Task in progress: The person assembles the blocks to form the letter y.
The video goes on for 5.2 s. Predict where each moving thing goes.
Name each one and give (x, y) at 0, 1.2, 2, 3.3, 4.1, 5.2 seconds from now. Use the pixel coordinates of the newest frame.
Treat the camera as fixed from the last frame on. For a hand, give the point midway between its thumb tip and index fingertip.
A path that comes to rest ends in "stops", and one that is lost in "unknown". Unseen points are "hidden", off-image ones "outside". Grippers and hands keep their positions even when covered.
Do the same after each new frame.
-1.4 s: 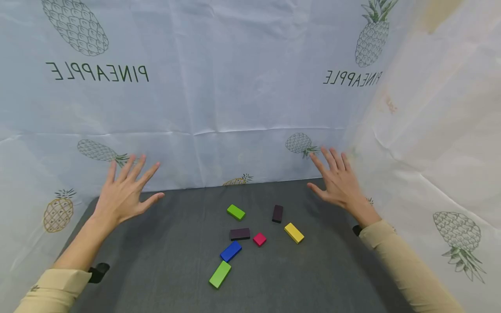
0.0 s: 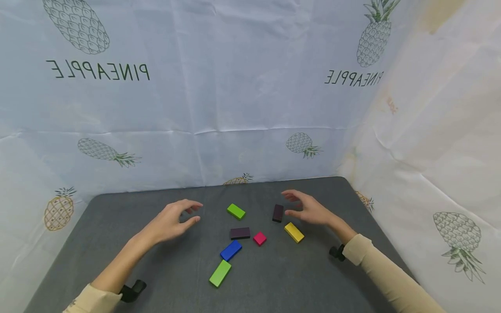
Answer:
dark purple block: (278, 213) (278, 213) (278, 212) (277, 212) (269, 217) (268, 219)
left hand: (198, 216) (251, 241) (260, 240) (264, 235) stops
right hand: (284, 205) (277, 213) (281, 214) (280, 214) (270, 220) (269, 222)

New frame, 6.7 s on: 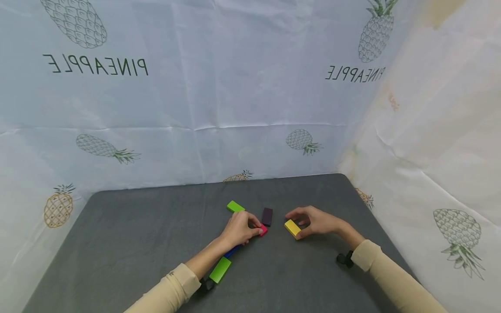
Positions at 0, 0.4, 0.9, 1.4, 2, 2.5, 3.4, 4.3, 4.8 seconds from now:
yellow block: (293, 229) (294, 230) (291, 227) (281, 202) (271, 200) stops
right hand: (291, 228) (294, 231) (291, 229) (280, 204) (271, 201) (270, 203) (270, 201) (262, 220) (262, 223)

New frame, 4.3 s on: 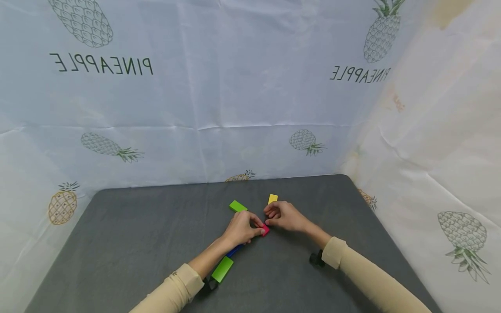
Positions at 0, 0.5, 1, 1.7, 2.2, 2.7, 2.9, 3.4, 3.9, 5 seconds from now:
lime green block: (238, 207) (238, 207) (238, 207) (239, 207) (240, 208) (251, 212) (254, 214) (256, 216) stops
left hand: (264, 232) (265, 232) (265, 232) (237, 208) (240, 211) (250, 215) (253, 218) (256, 219) (256, 219) (247, 231)

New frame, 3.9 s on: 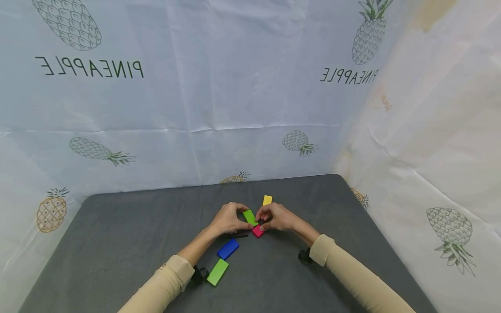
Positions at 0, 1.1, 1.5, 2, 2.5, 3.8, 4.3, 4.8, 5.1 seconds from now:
dark purple block: (240, 234) (239, 231) (238, 230) (234, 215) (239, 203) (237, 201) (239, 200) stops
left hand: (250, 221) (242, 233) (243, 235) (237, 219) (240, 206) stops

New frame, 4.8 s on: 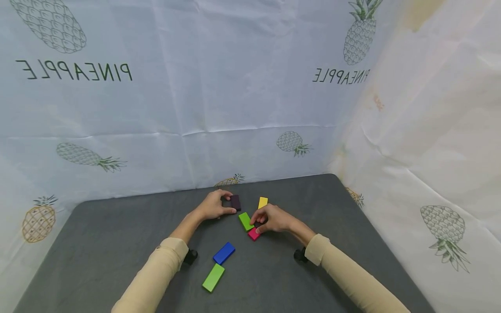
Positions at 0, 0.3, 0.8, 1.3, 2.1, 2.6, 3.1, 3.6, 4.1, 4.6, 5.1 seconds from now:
blue block: (224, 253) (224, 253) (224, 253) (224, 253) (224, 253) (224, 253) (226, 251) (227, 250) (243, 245) (245, 241) (245, 241)
left hand: (233, 205) (234, 205) (234, 204) (234, 207) (230, 212) (226, 235) (228, 254) (230, 253) (245, 249) stops

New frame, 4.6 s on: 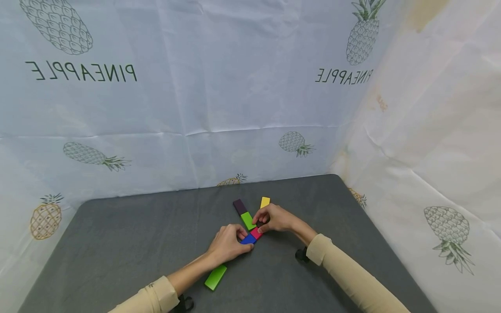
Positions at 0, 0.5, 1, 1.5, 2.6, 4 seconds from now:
lime green block: (215, 277) (215, 277) (215, 277) (215, 277) (217, 275) (230, 257)
left hand: (250, 244) (250, 245) (250, 245) (246, 247) (217, 283) (230, 264)

